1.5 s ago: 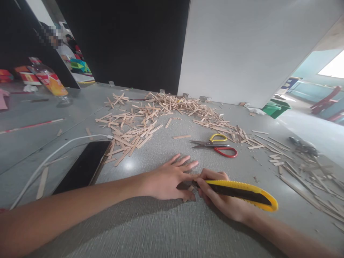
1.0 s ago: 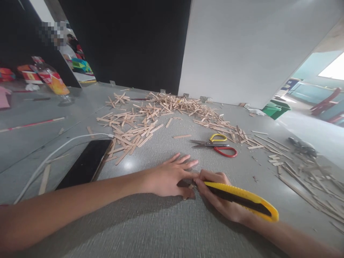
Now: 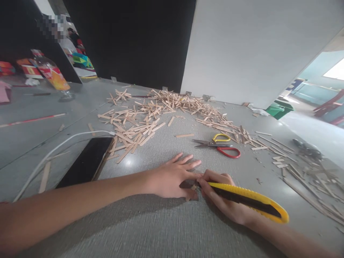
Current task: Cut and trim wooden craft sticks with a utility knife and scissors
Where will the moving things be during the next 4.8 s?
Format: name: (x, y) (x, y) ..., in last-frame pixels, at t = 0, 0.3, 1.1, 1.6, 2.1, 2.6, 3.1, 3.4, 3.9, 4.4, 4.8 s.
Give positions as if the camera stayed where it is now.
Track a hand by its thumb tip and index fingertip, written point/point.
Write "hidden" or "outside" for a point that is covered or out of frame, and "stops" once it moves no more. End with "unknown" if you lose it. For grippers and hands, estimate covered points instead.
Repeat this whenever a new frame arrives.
yellow and black utility knife: (245, 197) (245, 199) (238, 221) (264, 202) (260, 207) (256, 205) (250, 181) (247, 186) (246, 188) (248, 192) (250, 197)
wooden craft stick with slot: (196, 189) (195, 189) (190, 184) (196, 148) (220, 147) (220, 150) (193, 185) (193, 188) stops
left hand: (199, 201)/(209, 179) (199, 201)/(205, 181) (181, 179)/(191, 176) (192, 155)/(195, 161) (223, 169)/(220, 148) (222, 168)/(213, 152) (192, 198)/(192, 192) (196, 196)/(199, 178) (204, 209)/(204, 176) (203, 210)/(207, 177) (204, 211)/(208, 177)
right hand: (200, 181)/(206, 194) (200, 181)/(208, 195) (203, 186)/(199, 188) (222, 168)/(211, 169) (217, 170)/(207, 175) (214, 173)/(206, 174) (211, 169)/(210, 181) (205, 175)/(210, 187) (204, 179)/(210, 192) (205, 181)/(209, 193) (206, 184)/(211, 195)

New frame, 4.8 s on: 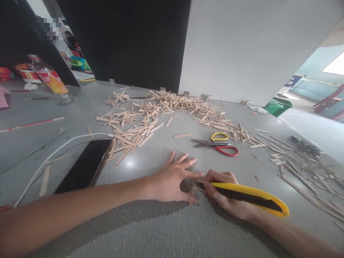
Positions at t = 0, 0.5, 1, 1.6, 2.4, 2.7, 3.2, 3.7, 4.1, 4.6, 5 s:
wooden craft stick with slot: (193, 189) (194, 189) (194, 189) (194, 190) (194, 191) (194, 192) (194, 191) (195, 191) (194, 191) (191, 182) (190, 183)
right hand: (203, 184)/(209, 194) (203, 183)/(208, 193) (202, 183)/(208, 194) (203, 183)/(209, 194) (202, 189)/(207, 195) (201, 189)/(208, 196) (203, 181)/(210, 194) (203, 183)/(209, 195) (203, 185)/(210, 195) (207, 174)/(211, 187) (206, 176)/(209, 187)

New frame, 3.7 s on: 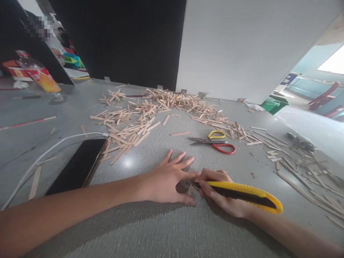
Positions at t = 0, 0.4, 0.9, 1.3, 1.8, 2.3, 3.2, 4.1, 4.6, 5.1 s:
yellow and black utility knife: (242, 192) (243, 196) (246, 190) (246, 192) (242, 190) (241, 190) (242, 193) (241, 198) (242, 196) (247, 212)
wooden craft stick with slot: (190, 190) (190, 190) (187, 180) (185, 182) (191, 187) stops
left hand: (196, 209)/(203, 175) (195, 209)/(203, 176) (183, 180)/(182, 183) (190, 194)/(191, 178) (195, 197)/(199, 178) (195, 197)/(199, 177) (195, 201)/(205, 177) (194, 201)/(203, 183) (192, 188)/(200, 173) (182, 164)/(192, 159)
right hand: (198, 182)/(205, 193) (198, 183)/(206, 194) (203, 172)/(207, 185) (201, 175)/(205, 185) (199, 179)/(201, 188) (199, 180)/(201, 189) (198, 183)/(206, 194) (197, 187)/(206, 195) (200, 185)/(200, 189) (204, 185)/(201, 181)

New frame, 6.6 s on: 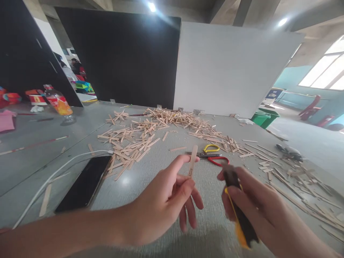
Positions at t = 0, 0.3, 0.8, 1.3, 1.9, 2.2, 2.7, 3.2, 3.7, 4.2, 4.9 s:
yellow and black utility knife: (239, 206) (237, 197) (229, 201) (225, 198) (199, 189) (200, 188) (197, 189) (200, 188) (199, 189) (197, 194) (198, 190)
wooden craft stick with slot: (192, 165) (193, 169) (194, 170) (195, 170) (184, 177) (183, 176) (184, 176) stops
left hand: (200, 175)/(199, 167) (200, 180)/(200, 170) (201, 186)/(200, 174) (197, 185)/(200, 179) (190, 184)/(191, 180) (190, 186)/(190, 179) (189, 186)/(190, 173) (190, 190)/(191, 173) stops
right hand: (225, 186)/(220, 195) (233, 200)/(213, 177) (237, 213)/(221, 185) (235, 208)/(214, 181) (219, 193)/(209, 197) (207, 189)/(205, 196) (216, 188)/(208, 195) (210, 189)/(207, 194) (210, 191)/(207, 196) (216, 191)/(210, 197) (215, 190)/(209, 196)

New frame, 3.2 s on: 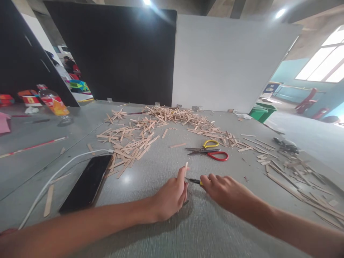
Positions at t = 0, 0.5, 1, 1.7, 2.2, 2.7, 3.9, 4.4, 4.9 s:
yellow and black utility knife: (200, 183) (200, 183) (198, 188) (199, 185) (207, 183) (210, 180) (210, 179) (215, 179) (231, 184)
wooden craft stick with slot: (186, 171) (185, 173) (188, 172) (187, 172) (190, 176) (191, 176) (189, 176) (193, 172) (195, 172)
left hand: (191, 185)/(191, 169) (189, 185)/(191, 169) (190, 185)/(192, 170) (190, 184)/(191, 170) (192, 187)/(197, 174) (193, 185)/(200, 173) (193, 185)/(198, 174) (198, 183)/(202, 171) (202, 188)/(205, 167)
right hand: (211, 183)/(208, 188) (211, 185)/(208, 190) (216, 185)/(210, 191) (215, 184)/(209, 190) (209, 186)/(214, 190) (207, 183)/(216, 190) (204, 182)/(218, 190) (207, 185)/(226, 193) (220, 190)/(227, 198)

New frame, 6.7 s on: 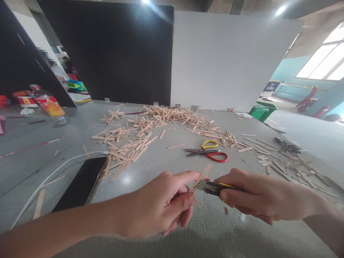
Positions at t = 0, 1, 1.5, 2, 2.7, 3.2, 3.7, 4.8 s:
yellow and black utility knife: (225, 188) (222, 193) (230, 176) (236, 179) (241, 173) (227, 192) (224, 191) (194, 186)
wooden craft stick with slot: (200, 179) (194, 163) (199, 170) (203, 183) (203, 179) (189, 162) (191, 166) (184, 172)
left hand: (203, 196)/(205, 200) (200, 178)/(201, 161) (200, 180)/(200, 180) (203, 187)/(206, 197) (198, 190)/(200, 196) (194, 175)/(197, 174) (196, 180)/(198, 178) (188, 179)/(189, 176)
right hand: (215, 197)/(234, 210) (202, 188)/(222, 208) (213, 160)/(209, 171) (210, 169)/(213, 189) (213, 171)/(210, 173) (231, 198)/(208, 175) (230, 199)/(208, 175) (210, 201)/(198, 200)

